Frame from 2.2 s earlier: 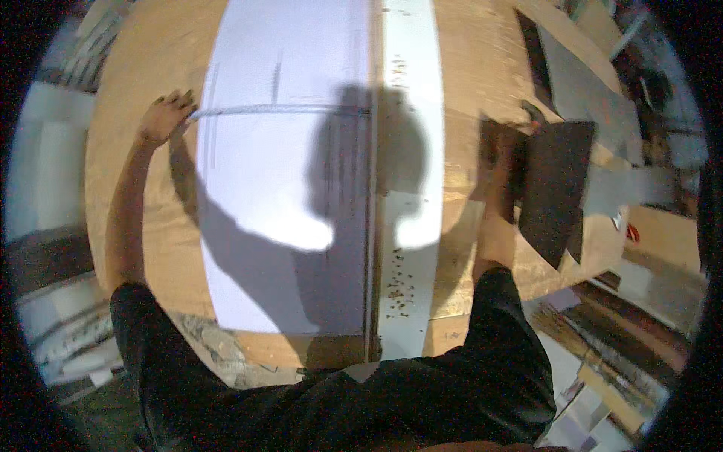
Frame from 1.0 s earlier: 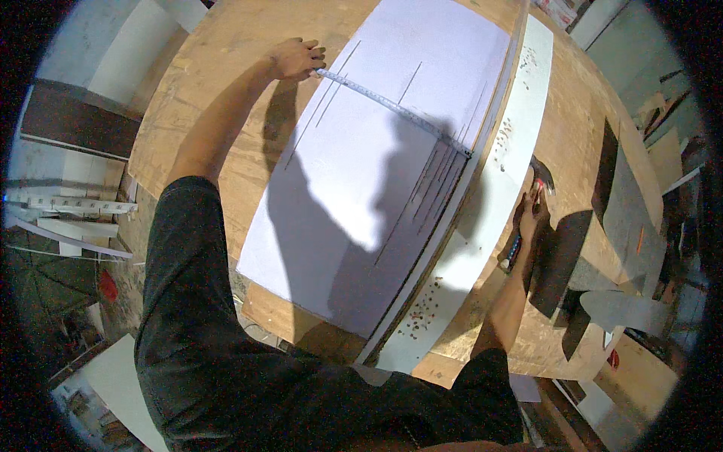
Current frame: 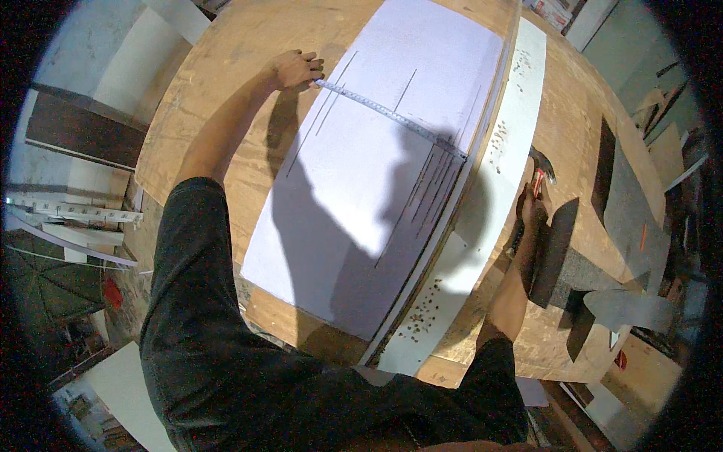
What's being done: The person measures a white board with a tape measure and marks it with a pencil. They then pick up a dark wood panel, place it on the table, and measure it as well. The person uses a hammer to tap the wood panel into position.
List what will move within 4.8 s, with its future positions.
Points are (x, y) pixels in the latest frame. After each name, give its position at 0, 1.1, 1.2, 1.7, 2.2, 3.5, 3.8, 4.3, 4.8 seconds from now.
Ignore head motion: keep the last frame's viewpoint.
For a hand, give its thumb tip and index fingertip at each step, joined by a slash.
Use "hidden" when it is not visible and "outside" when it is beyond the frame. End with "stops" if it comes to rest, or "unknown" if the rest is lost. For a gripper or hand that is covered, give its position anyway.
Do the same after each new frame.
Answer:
tape measure: (307, 80) (309, 80) (310, 80) (310, 78) (310, 75) (307, 356) (324, 375) (444, 415) (485, 420)
claw hammer with red and black handle: (534, 192) (536, 194) (537, 194) (553, 209) (539, 193) (419, 369) outside (550, 443) (568, 360)
left hand: (308, 84)/(319, 75) (308, 82)/(318, 75) (309, 82)/(319, 75) (332, 76)/(346, 67) (305, 83)/(321, 70) (304, 350)/(315, 349) (329, 380)/(336, 363) (445, 413)/(453, 390) (491, 419)/(504, 398)
right hand: (529, 187)/(539, 183) (531, 181)/(539, 179) (531, 179)/(539, 178) (551, 199)/(557, 197) (529, 179)/(537, 180) (398, 337)/(415, 319) (402, 392)/(421, 374) (554, 419)/(561, 411) (574, 341)/(576, 335)

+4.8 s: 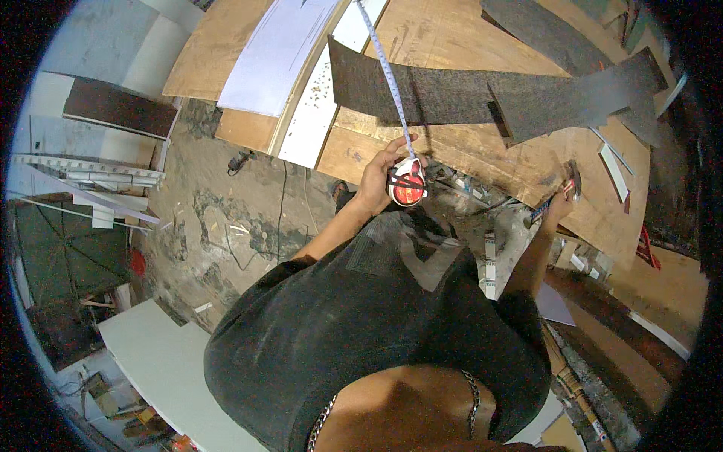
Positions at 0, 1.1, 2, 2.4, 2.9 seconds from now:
tape measure: (408, 183) (345, 195) (540, 170) (558, 162) (558, 162)
claw hammer with red and black handle: (558, 197) (560, 181) (573, 184) (576, 194) (576, 194)
wide dark wood laminate panel: (554, 45) (554, 45) (554, 45) (554, 45) (573, 48)
left hand: (397, 153)/(416, 138) (347, 202)/(376, 200) (535, 188)/(550, 167) (524, 185)/(531, 167) (459, 212)/(451, 200)
right hand: (564, 184)/(567, 183) (452, 214)/(456, 210) (590, 159)/(588, 156) (614, 105)/(615, 104) (520, 32)/(527, 23)

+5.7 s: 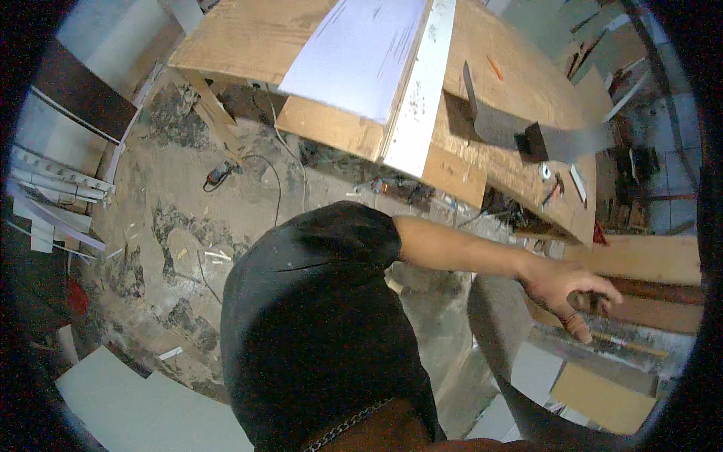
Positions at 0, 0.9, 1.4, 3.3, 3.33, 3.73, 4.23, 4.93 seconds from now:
wide dark wood laminate panel: (514, 367) (377, 181) (324, 122) (331, 119) (331, 119) (331, 120) (336, 107) (330, 104)
left hand: (571, 348)/(614, 310) (283, 155)/(288, 116) (286, 76)/(290, 65) (322, 76)/(316, 54) (323, 77)/(317, 54) (326, 73)/(319, 51) (318, 68)/(314, 48) (281, 108)/(276, 91)

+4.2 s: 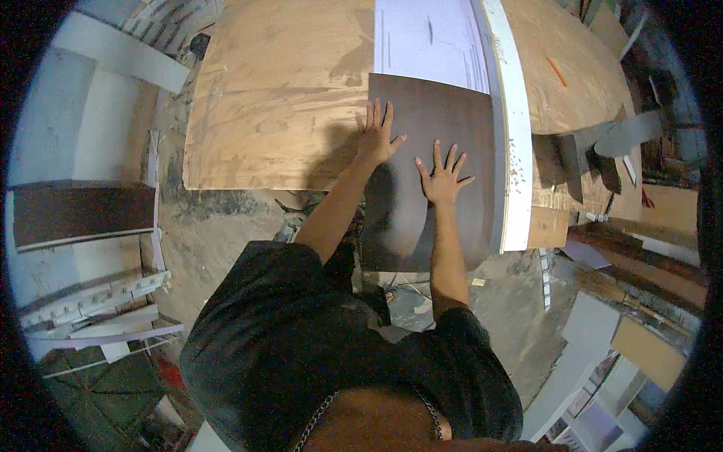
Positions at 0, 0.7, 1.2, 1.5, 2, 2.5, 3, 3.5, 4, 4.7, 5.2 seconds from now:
wide dark wood laminate panel: (432, 172) (428, 175) (432, 183) (434, 229) (487, 371) (511, 401) (541, 361) (563, 365) (558, 368) (521, 375) (502, 395)
left hand: (405, 134)/(389, 104) (381, 201)/(365, 179) (378, 197)/(356, 172) (346, 216)/(333, 187) (336, 362)/(363, 337) (367, 392)/(407, 390) outside/(514, 437) outside outside/(506, 451) (435, 350)/(459, 324) (388, 320)/(418, 300)
right hand: (419, 162)/(440, 143) (427, 167)/(448, 150) (475, 256)/(475, 259) (474, 289)/(475, 291) (471, 410)/(490, 406) (470, 431)/(483, 432) (480, 378)/(486, 374) (475, 369)/(478, 363) (475, 373)/(479, 366) (495, 410)/(505, 411) (507, 436)/(515, 444)

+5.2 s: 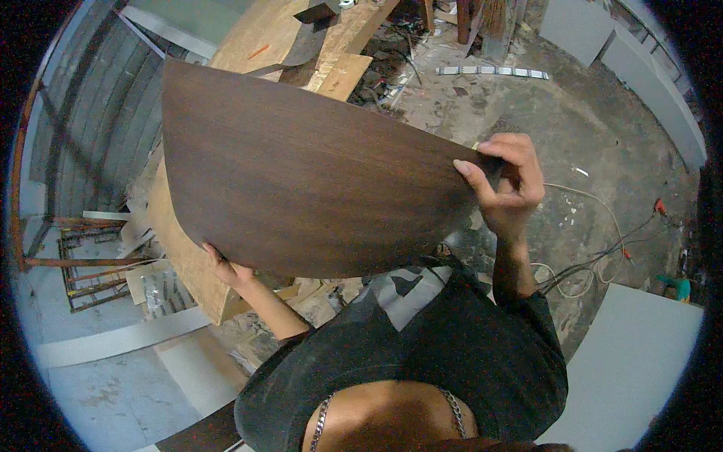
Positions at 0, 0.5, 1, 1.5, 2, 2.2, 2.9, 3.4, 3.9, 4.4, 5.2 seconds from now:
wide dark wood laminate panel: (311, 175) (385, 206) (374, 194) (281, 219) (271, 190) (265, 185) (277, 185) (278, 184) (278, 184) (291, 181) (265, 183)
left hand: (205, 248)/(210, 228) (234, 259)/(238, 247) (258, 270)/(253, 261) (238, 251)/(229, 250) (233, 208)/(228, 209) (234, 204)/(229, 204) (252, 201)/(234, 206) (257, 188)/(239, 190) (258, 185)/(238, 190) unknown
right hand: (467, 159)/(489, 140) (340, 197)/(346, 194) (278, 276)/(271, 257) (342, 176)/(335, 152) (323, 162)/(324, 147) (318, 162)/(318, 147) (327, 153)/(331, 140) (330, 151)/(334, 140) (343, 154)/(359, 162) (339, 150)/(361, 150) (267, 178)/(266, 156)

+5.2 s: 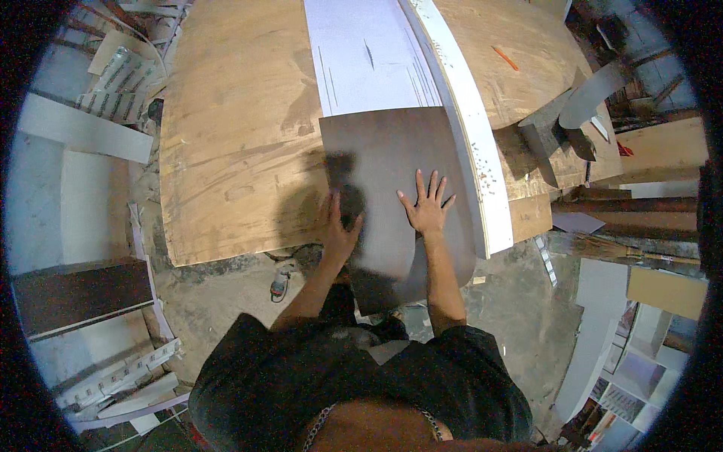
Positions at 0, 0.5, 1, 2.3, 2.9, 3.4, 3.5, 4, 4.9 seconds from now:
left hand: (362, 218)/(334, 193) (373, 289)/(366, 284) (339, 231)/(343, 223) (334, 223)/(327, 219) (355, 215)/(346, 211) (354, 256)/(364, 249) (373, 279)/(367, 273) (370, 275)/(363, 271) (364, 260)/(352, 264)
right hand: (401, 195)/(422, 172) (400, 190)/(420, 166) (406, 185)/(425, 161) (398, 184)/(419, 161) (411, 181)/(432, 158) unknown

